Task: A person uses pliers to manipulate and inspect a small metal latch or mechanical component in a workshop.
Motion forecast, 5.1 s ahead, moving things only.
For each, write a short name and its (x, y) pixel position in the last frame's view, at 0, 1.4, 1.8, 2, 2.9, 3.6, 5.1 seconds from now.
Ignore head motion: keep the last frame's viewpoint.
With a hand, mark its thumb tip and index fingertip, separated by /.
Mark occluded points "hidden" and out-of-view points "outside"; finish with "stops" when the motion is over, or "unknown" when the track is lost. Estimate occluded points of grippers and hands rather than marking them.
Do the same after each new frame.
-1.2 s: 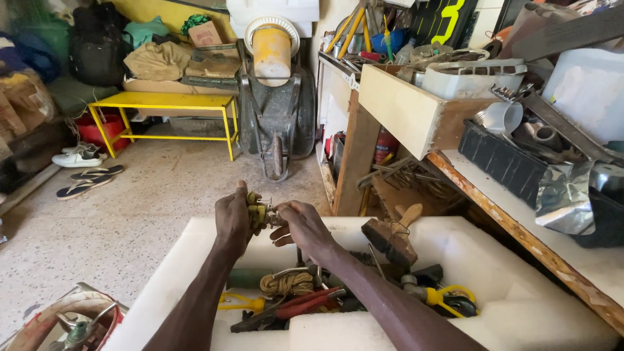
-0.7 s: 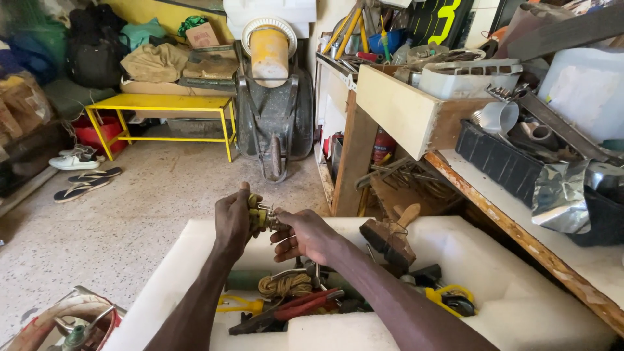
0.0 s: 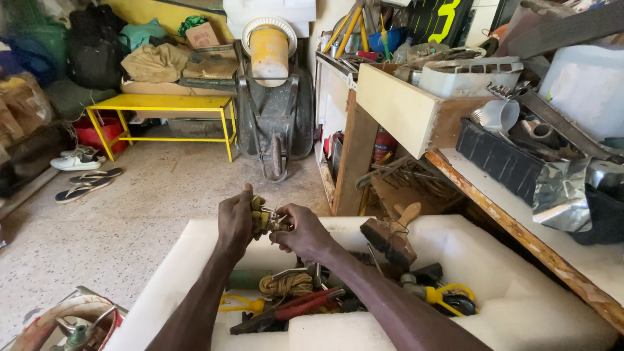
right hand: (270, 238)/(279, 215) (279, 212)/(274, 223) (267, 228)/(278, 212) (268, 230)/(280, 207) (275, 231)/(276, 215) (276, 212)/(271, 219) (269, 231)/(272, 211)

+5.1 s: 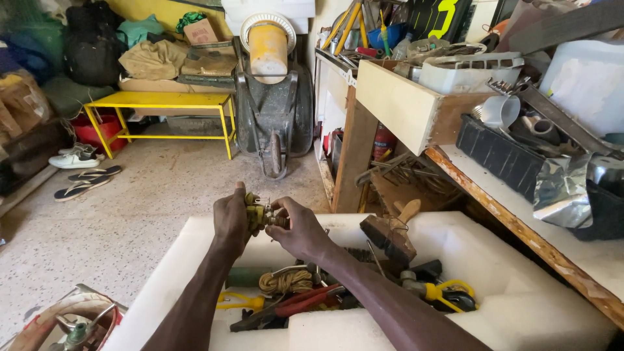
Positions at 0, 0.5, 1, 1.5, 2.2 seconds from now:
right hand: (268, 230)/(271, 209) (267, 235)/(271, 211) (265, 239)/(272, 215) (273, 214)/(274, 222) (276, 212)/(273, 228)

